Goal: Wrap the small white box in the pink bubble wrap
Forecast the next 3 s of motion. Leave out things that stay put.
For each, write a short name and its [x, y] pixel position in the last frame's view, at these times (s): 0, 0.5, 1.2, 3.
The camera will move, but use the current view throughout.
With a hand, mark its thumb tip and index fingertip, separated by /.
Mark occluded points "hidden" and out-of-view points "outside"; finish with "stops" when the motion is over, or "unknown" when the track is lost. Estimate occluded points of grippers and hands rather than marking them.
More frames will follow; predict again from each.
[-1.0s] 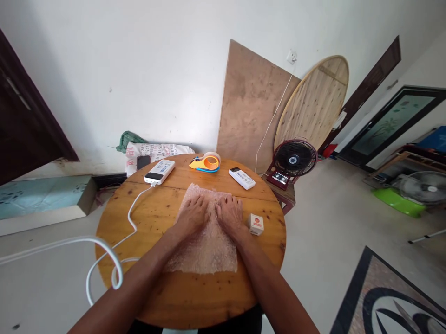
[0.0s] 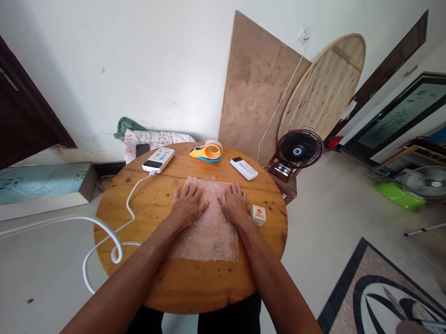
left hand: [206, 202]/[204, 190] [208, 204]/[210, 195] [215, 225]/[207, 192] unknown
right hand: [220, 196]/[226, 187] [222, 194]/[228, 185] [233, 193]/[232, 186] [256, 224]/[254, 206]

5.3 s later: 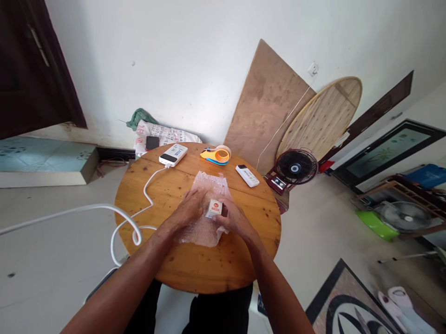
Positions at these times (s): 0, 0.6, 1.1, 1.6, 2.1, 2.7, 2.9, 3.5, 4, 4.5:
pink bubble wrap sheet: [206, 209] [206, 209] [214, 208] [217, 212] [223, 203] [221, 201] [221, 200] [223, 206] [222, 208] [225, 212]
small white box with red logo: [215, 210] [215, 209] [216, 209] [216, 209] [216, 209] [220, 212] [222, 213] [226, 216] [222, 216] [220, 218]
left hand: [199, 208]/[208, 192] [199, 209]/[209, 193] [206, 207]/[213, 196] [199, 242]/[206, 238] [212, 211]/[212, 213] [219, 207]/[214, 203] [221, 205]/[215, 207] [225, 212]/[220, 215] [223, 211]/[219, 214] [223, 213]/[222, 210]
right hand: [216, 218]/[215, 205] [222, 214]/[221, 198] [233, 216]/[228, 208] [238, 216]/[232, 219] [243, 218]/[236, 209] [235, 213]/[231, 213] [236, 212]/[232, 210] [233, 219]/[232, 213] [232, 215]/[234, 217] [231, 219]/[229, 217]

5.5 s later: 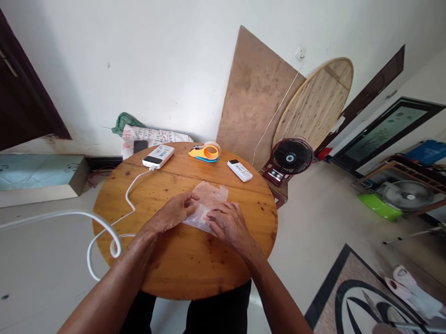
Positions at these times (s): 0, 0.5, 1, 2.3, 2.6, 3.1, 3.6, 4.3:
pink bubble wrap sheet: [208, 206] [205, 205] [204, 205] [216, 205] [219, 210] [219, 210] [218, 212] [214, 206]
left hand: [195, 208]/[198, 200] [186, 206]/[182, 201] [185, 212]/[181, 217] [204, 221]/[211, 224] [204, 225]/[211, 228] [210, 228]/[213, 232] stops
right hand: [208, 222]/[207, 220] [206, 221]/[206, 220] [206, 221]/[207, 221] [209, 223]/[209, 211] [218, 227]/[215, 209] [229, 222]/[229, 211] [229, 219]/[237, 208] [220, 211]/[223, 202]

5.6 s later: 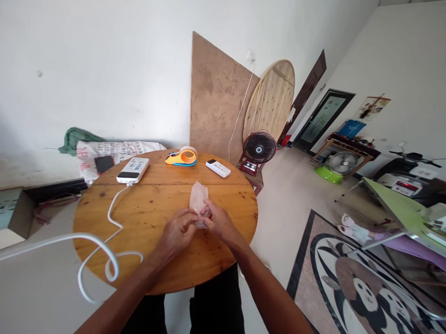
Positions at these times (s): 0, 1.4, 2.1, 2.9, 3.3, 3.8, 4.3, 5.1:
pink bubble wrap sheet: [200, 204] [201, 202] [202, 208] [200, 203] [199, 203] [201, 199] [200, 204] [200, 216]
left hand: [191, 223]/[199, 221] [198, 217]/[200, 217] [198, 216]/[205, 208] [199, 216]/[207, 211] [199, 217]/[207, 211] [198, 216]/[206, 211] [197, 216]/[205, 211] [199, 216]/[199, 213]
right hand: [206, 220]/[201, 202] [210, 196]/[199, 191] [204, 196]/[195, 191] [201, 193]/[203, 194] [201, 193]/[204, 195] [202, 187]/[205, 190] [203, 197]/[206, 199] [205, 217]/[202, 216]

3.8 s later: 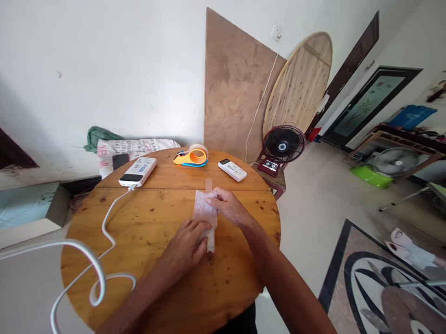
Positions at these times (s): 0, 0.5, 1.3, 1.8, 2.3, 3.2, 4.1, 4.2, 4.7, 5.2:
pink bubble wrap sheet: [206, 215] [203, 223] [202, 241] [200, 244] [199, 247] [206, 237] [206, 239] [207, 239] [204, 242] [208, 237]
left hand: [202, 238]/[212, 230] [200, 238]/[211, 231] [202, 239]/[202, 233] [196, 245]/[204, 238] [190, 253]/[197, 240] [205, 226]/[205, 225] [207, 240]/[210, 222] [207, 241]/[210, 223] [205, 239]/[209, 227] [206, 228]/[209, 227]
right hand: [208, 200]/[212, 202] [206, 217]/[211, 218] [208, 245]/[204, 242] [209, 253]/[201, 247] [211, 258]/[199, 252] [206, 247]/[206, 228] [211, 222]/[210, 221] [211, 221]/[211, 224] [210, 233]/[205, 233] [209, 234]/[205, 228]

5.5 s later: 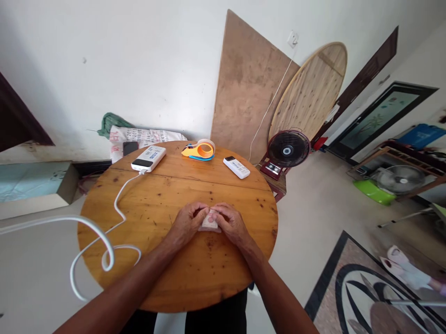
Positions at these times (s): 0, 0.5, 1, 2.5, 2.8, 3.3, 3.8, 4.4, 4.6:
left hand: [209, 209]/[210, 215] [209, 209]/[209, 213] [209, 209]/[210, 212] [209, 211]/[208, 210] [208, 211]/[208, 209] [209, 210]/[207, 204] [204, 207]/[202, 201] stops
right hand: [213, 215]/[208, 212] [217, 213]/[216, 205] [215, 204]/[212, 207] [211, 228]/[210, 216] [211, 226]/[210, 211] [211, 226]/[211, 210] [212, 230]/[216, 207] [213, 229]/[213, 212] [213, 229]/[211, 213]

